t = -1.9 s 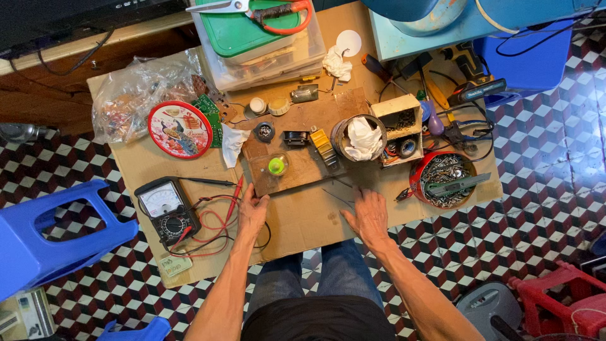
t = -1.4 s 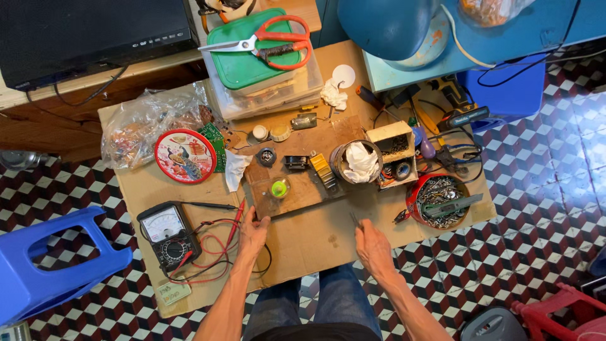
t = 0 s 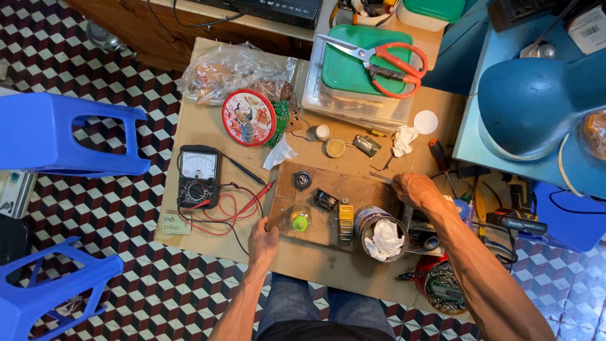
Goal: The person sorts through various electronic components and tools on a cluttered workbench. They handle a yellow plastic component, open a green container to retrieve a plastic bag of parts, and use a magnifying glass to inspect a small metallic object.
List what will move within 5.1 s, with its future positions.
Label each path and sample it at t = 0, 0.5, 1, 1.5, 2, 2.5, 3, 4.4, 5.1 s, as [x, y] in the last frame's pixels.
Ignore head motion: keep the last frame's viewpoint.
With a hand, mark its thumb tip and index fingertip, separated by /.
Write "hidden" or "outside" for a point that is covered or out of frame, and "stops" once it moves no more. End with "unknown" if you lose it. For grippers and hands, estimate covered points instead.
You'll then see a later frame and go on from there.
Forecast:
yellow and grey plastic component: [346, 221] [346, 221] [346, 221] [346, 221] [346, 221] [346, 221] [346, 221] [352, 223] [372, 242]
tin can stuffed with white tissue: [382, 236] [382, 236] [382, 236] [383, 229] [408, 237] [422, 178] [399, 163] [414, 177] [414, 177]
metal tweezers and thin tool: [383, 178] [358, 179] [356, 205] stops
left hand: [275, 227]/[265, 217] [271, 228]/[265, 222] [286, 242]/[285, 239] [316, 259]/[315, 256] [311, 263]/[311, 257] [317, 269]/[316, 263] [296, 278]/[295, 274] [353, 233]/[334, 212] [364, 243]/[364, 230]
right hand: [395, 186]/[398, 186] [375, 183]/[379, 184] [397, 196]/[394, 188] [363, 247]/[409, 212] [408, 249]/[447, 232] [407, 182]/[472, 164] [384, 170]/[435, 145] [394, 238]/[431, 217] [401, 277]/[400, 264]

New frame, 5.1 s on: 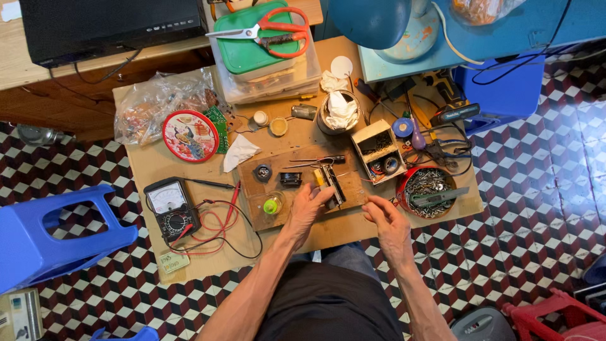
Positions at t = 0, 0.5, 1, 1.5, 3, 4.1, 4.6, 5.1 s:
yellow and grey plastic component: [327, 185] [331, 194] [366, 189] [375, 182] [360, 166] [356, 164] stops
left hand: [328, 193]/[327, 185] [333, 205]/[330, 177] [366, 196]/[351, 170] [374, 191]/[361, 164] [344, 183]/[332, 157] [343, 180]/[327, 160] [330, 175]/[322, 165] [333, 179]/[321, 168]
right hand: [371, 205]/[369, 197] [348, 190]/[337, 160] [373, 185]/[357, 161] [380, 180]/[365, 157] [376, 171]/[361, 148] [385, 151]/[360, 144] [379, 152]/[363, 146] [376, 154]/[367, 152]

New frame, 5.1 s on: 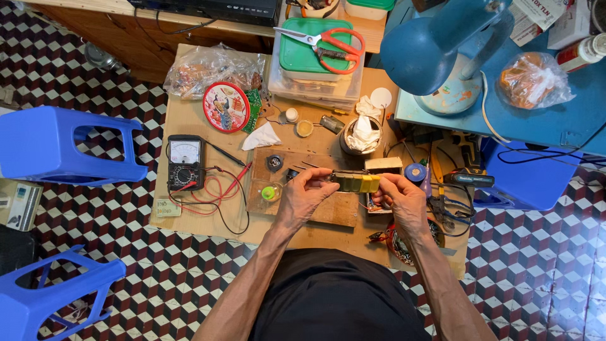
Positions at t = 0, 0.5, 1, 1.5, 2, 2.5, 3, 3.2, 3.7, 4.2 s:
left hand: [335, 188]/[329, 175] [334, 184]/[328, 173] [333, 184]/[329, 175] [338, 188]/[328, 172] [337, 189]/[328, 170] [334, 189]/[324, 170] [333, 191]/[330, 174] [334, 192]/[330, 175] [321, 184]/[326, 179] [322, 185]/[327, 180]

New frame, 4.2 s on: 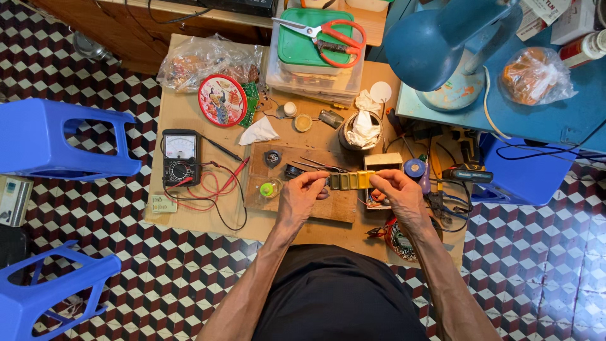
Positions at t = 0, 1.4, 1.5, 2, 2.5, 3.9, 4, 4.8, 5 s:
left hand: [322, 180]/[326, 175] [341, 193]/[336, 169] [342, 193]/[336, 169] [342, 196]/[336, 173] [344, 196]/[337, 174] [353, 201]/[345, 171] [356, 200]/[351, 171] [357, 195]/[346, 167] [358, 198]/[351, 173]

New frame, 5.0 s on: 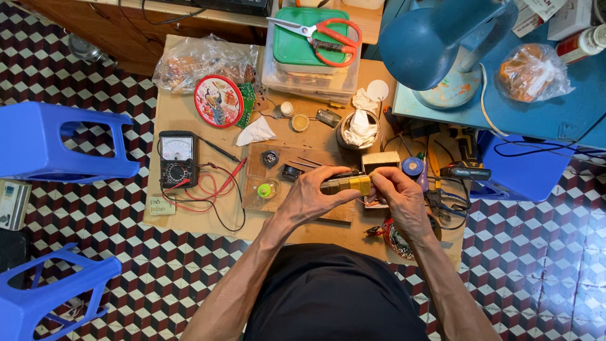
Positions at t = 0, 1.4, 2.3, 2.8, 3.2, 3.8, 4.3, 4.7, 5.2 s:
yellow and grey plastic component: [346, 185] [344, 172] [341, 167] [340, 169] [339, 168] [338, 177] [341, 178] stops
left hand: [355, 197]/[348, 171] [325, 176]/[319, 164] [321, 183]/[336, 161] [306, 160]/[319, 156] [312, 168]/[314, 162] [318, 180]/[313, 169] [321, 182]/[316, 169] stops
right hand: [378, 178]/[370, 178] [373, 179]/[368, 177] [375, 148]/[367, 151] [369, 168]/[365, 170] [366, 170]/[363, 172] [365, 174]/[361, 176] [368, 176]/[364, 178] stops

